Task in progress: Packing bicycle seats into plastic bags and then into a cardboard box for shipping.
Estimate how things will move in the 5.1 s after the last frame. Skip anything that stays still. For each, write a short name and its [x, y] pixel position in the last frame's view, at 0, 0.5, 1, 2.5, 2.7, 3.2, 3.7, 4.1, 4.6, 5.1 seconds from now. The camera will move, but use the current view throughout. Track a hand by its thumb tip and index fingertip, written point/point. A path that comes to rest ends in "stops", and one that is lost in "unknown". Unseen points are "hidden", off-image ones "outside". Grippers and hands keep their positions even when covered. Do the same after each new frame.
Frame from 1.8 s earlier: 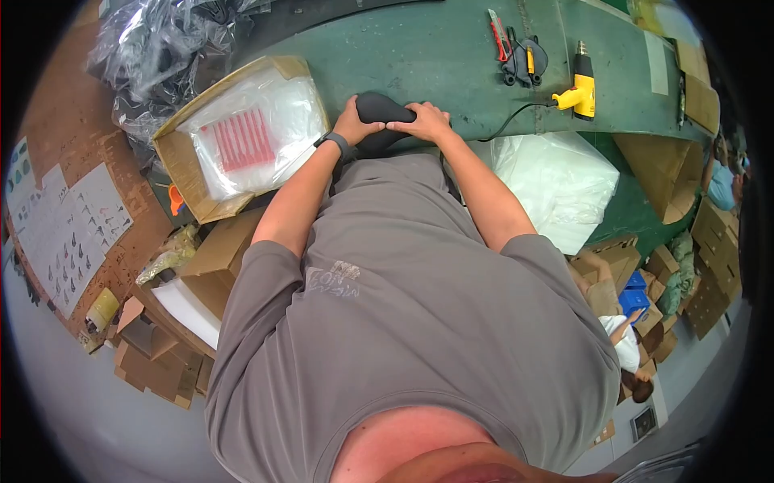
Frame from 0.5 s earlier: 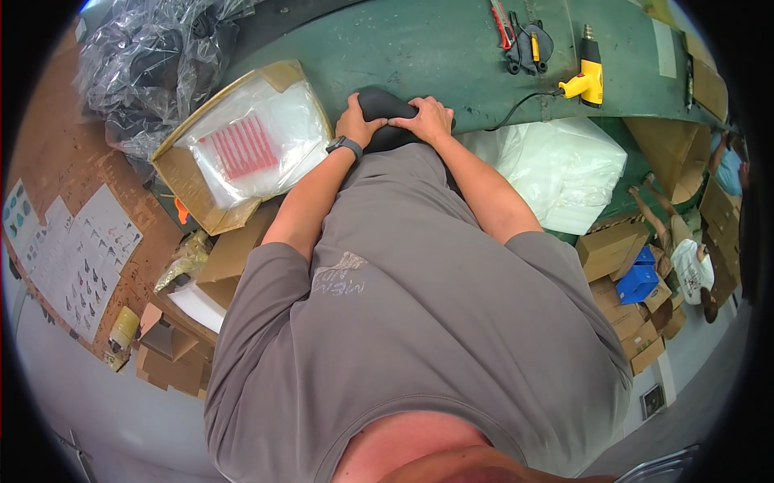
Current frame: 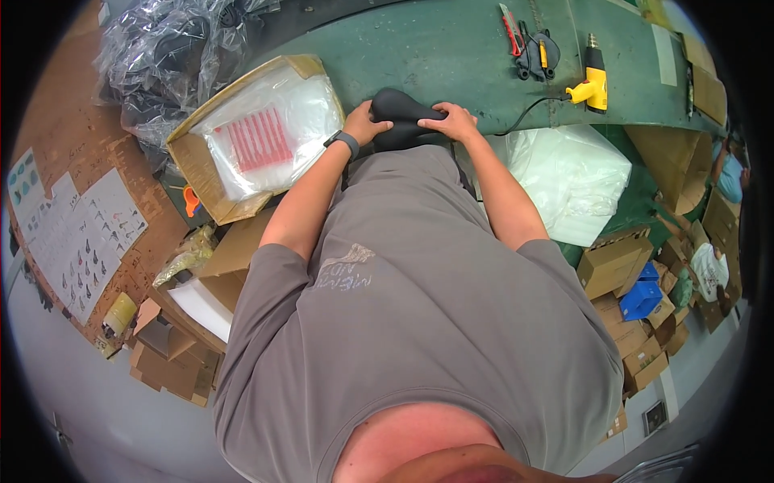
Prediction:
black bicycle seat: [403, 118] [402, 121] [407, 120] [398, 117] [395, 117] [405, 118] [378, 121] [327, 159] [409, 105] [418, 113]
left hand: [392, 123]/[377, 102] [390, 125]/[372, 116] [385, 125]/[357, 104] [393, 121]/[376, 117] [389, 119]/[372, 116] [348, 120]/[345, 113] [298, 119]/[310, 107] [224, 177]/[252, 140] [400, 115]/[424, 132] [400, 129]/[416, 139]
right hand: [420, 125]/[436, 108] [418, 126]/[437, 112] [441, 126]/[451, 109] [399, 123]/[418, 100] [395, 121]/[416, 100] [434, 144]/[448, 105] [430, 162]/[427, 116] [408, 218]/[404, 149] [396, 151]/[412, 135] [370, 101]/[410, 79]

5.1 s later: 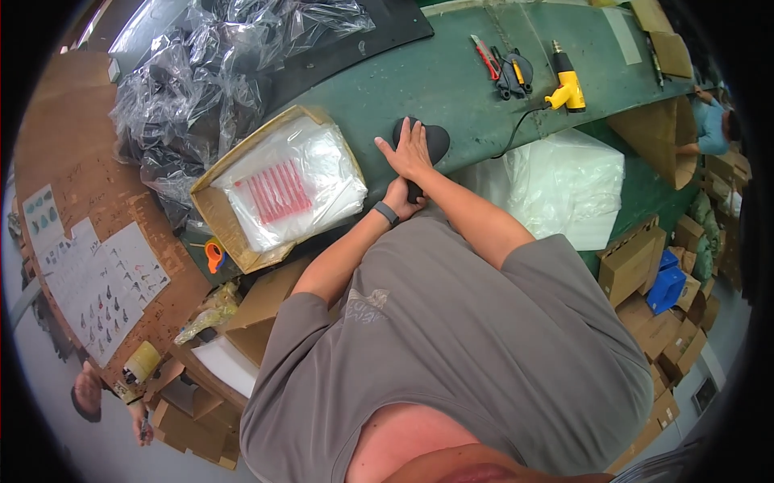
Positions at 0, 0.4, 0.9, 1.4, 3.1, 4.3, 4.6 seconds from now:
left hand: [409, 166]/[424, 172] [399, 175]/[417, 182] [400, 168]/[419, 180] [410, 144]/[405, 156] [429, 182]/[400, 152] [432, 179]/[403, 150] [429, 184]/[401, 155]
right hand: [378, 142]/[410, 118] [381, 130]/[398, 117] [396, 95]/[405, 105] [415, 97]/[427, 102] [392, 106]/[407, 104] [397, 97]/[409, 94] [391, 105]/[401, 107]

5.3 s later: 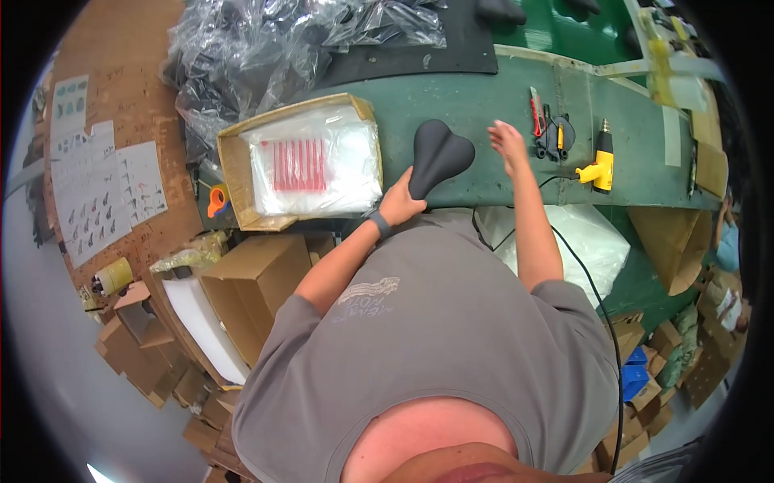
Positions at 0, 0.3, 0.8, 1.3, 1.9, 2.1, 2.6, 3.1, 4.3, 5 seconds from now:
black bicycle seat: [438, 155] [435, 132] [410, 122] [331, 100] [462, 203] [415, 196] [309, 157] [322, 159] hidden hidden
black bicycle seat: [498, 11] [498, 11] [498, 11] [498, 11] [498, 11] [498, 11] [498, 11] [498, 11] [503, 10] [386, 108]
clear plastic bag with red print: hidden hidden hidden hidden [330, 140] [335, 143] [299, 160] [306, 171] [309, 171] [313, 156]
left hand: [424, 203]/[411, 169] [424, 204]/[401, 152] [406, 215]/[362, 149] [298, 183]/[308, 153] [370, 155]/[362, 154] [361, 153]/[358, 155] [316, 188]/[319, 182] [239, 192]/[242, 186] [342, 153]/[345, 132] [338, 117]/[376, 146]
right hand: [500, 122]/[493, 124] [482, 179]/[470, 173] [409, 213]/[352, 168] [325, 171]/[308, 155] [427, 238]/[441, 231] [402, 225]/[412, 220] [326, 190]/[330, 179] [343, 200]/[337, 164] [522, 18]/[516, 25] [414, 69]/[424, 54]

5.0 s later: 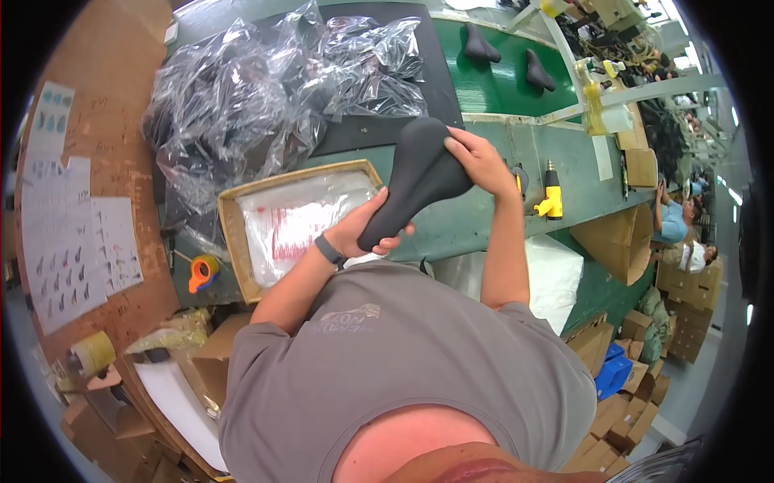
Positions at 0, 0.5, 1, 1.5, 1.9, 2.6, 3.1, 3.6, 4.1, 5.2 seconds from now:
black bicycle seat: [420, 175] [357, 190] [437, 255] [436, 235] [322, 312] [248, 391] [157, 224] [162, 212] stops
clear plastic bag with red print: [305, 225] [305, 225] [305, 227] [306, 231] [328, 311] [244, 392] [162, 226] [163, 213] stops
black marker pen: [172, 256] [172, 256] [172, 256] [172, 256] [172, 256] [172, 256] [172, 256] [178, 272] [64, 375] hidden
bagged black bicycle seat: hidden hidden hidden hidden hidden hidden [172, 200] [172, 200] hidden [207, 147]
left hand: [376, 183]/[412, 208] [374, 250]/[346, 212] [359, 223]/[353, 224] [336, 240]/[319, 227] [349, 313]/[342, 311] [283, 446]/[282, 441] [256, 387]/[246, 386] [287, 375]/[281, 377] [267, 374]/[257, 371] [247, 366]/[238, 361]
right hand: [448, 142]/[444, 129] [373, 280]/[398, 217] [448, 256]/[433, 259] [437, 247]/[431, 243] [364, 330]/[343, 317] [275, 366]/[231, 336] [176, 248]/[169, 244] [183, 257]/[181, 257] [66, 359]/[51, 354] [198, 183]/[236, 159]

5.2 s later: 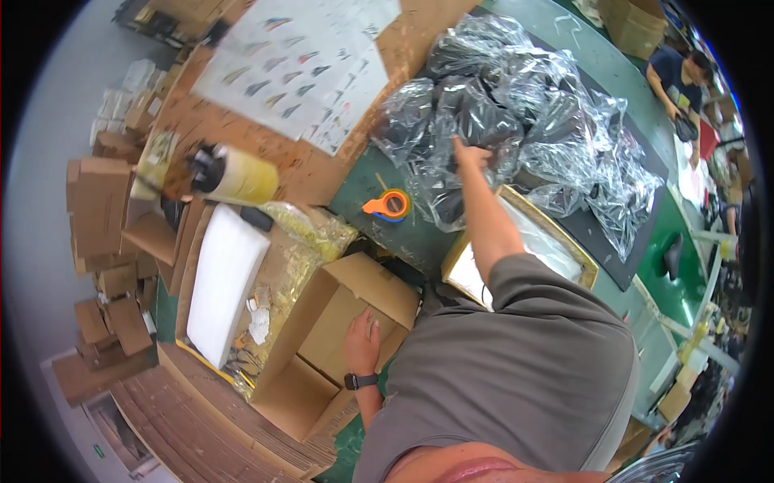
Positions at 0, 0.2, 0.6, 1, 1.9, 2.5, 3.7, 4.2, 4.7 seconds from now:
orange and blue tape dispenser: [388, 205] [388, 205] [388, 205] [388, 205] [388, 205] [388, 205] [388, 205] [389, 202] [280, 269]
bagged black bicycle seat: [484, 121] [464, 119] [300, 269] [320, 337] [318, 366] stops
bagged black bicycle seat: [559, 135] [559, 135] [542, 122] [558, 116] [322, 374] [329, 356] stops
bagged black bicycle seat: hidden hidden hidden hidden hidden hidden [401, 245] [309, 359] [306, 375]
left hand: [374, 323]/[367, 311] [379, 289]/[371, 273] [361, 306]/[350, 279] [340, 364]/[345, 356] [336, 385]/[338, 382] [303, 428]/[289, 435] [373, 276]/[409, 262] [357, 390]/[361, 373] [349, 390]/[345, 381]
right hand: [451, 137]/[493, 152] [436, 139]/[463, 146] [518, 125]/[563, 128] [556, 113]/[557, 112] [323, 365]/[315, 366] [386, 295]/[386, 273] [444, 272]/[423, 263] [392, 208]/[390, 200] [297, 267]/[290, 266]

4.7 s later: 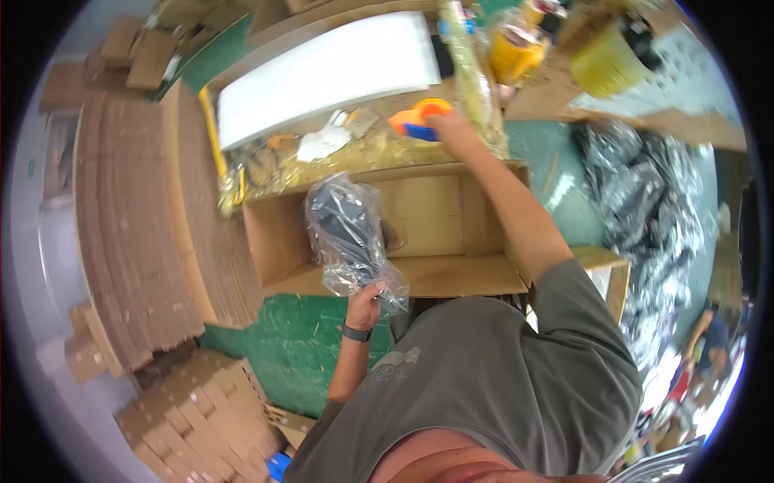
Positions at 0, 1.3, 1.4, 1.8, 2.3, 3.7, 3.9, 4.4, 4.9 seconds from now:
black bicycle seat: [608, 147] hidden hidden hidden hidden [598, 128] [604, 148] [502, 240] [437, 224]
clear plastic bag with red print: [608, 147] hidden hidden hidden hidden [601, 128] [606, 146] [504, 243] [436, 230]
bagged black bicycle seat: [348, 235] [413, 237] [421, 226] [389, 209] [370, 225] stops
bagged black bicycle seat: hidden [655, 188] [654, 188] [452, 237] [416, 220] [390, 229] stops
bagged black bicycle seat: [618, 189] [618, 189] [618, 189] [618, 189] [618, 189] [618, 189] [618, 189] [604, 181] [606, 182]
left hand: [378, 287]/[377, 274] [397, 289]/[376, 260] [406, 266]/[395, 248] [383, 243]/[377, 243] [327, 236]/[306, 233] [509, 235]/[500, 209] [551, 202]/[574, 174] [480, 297]/[468, 263] [438, 251]/[428, 241]
right hand: [443, 135]/[436, 127] [651, 198]/[641, 192] [645, 212]/[635, 203] [473, 235]/[457, 217] [406, 211]/[420, 186] [604, 128]/[598, 146] [616, 172]/[611, 168] [578, 158]/[582, 145] [630, 259]/[640, 227]

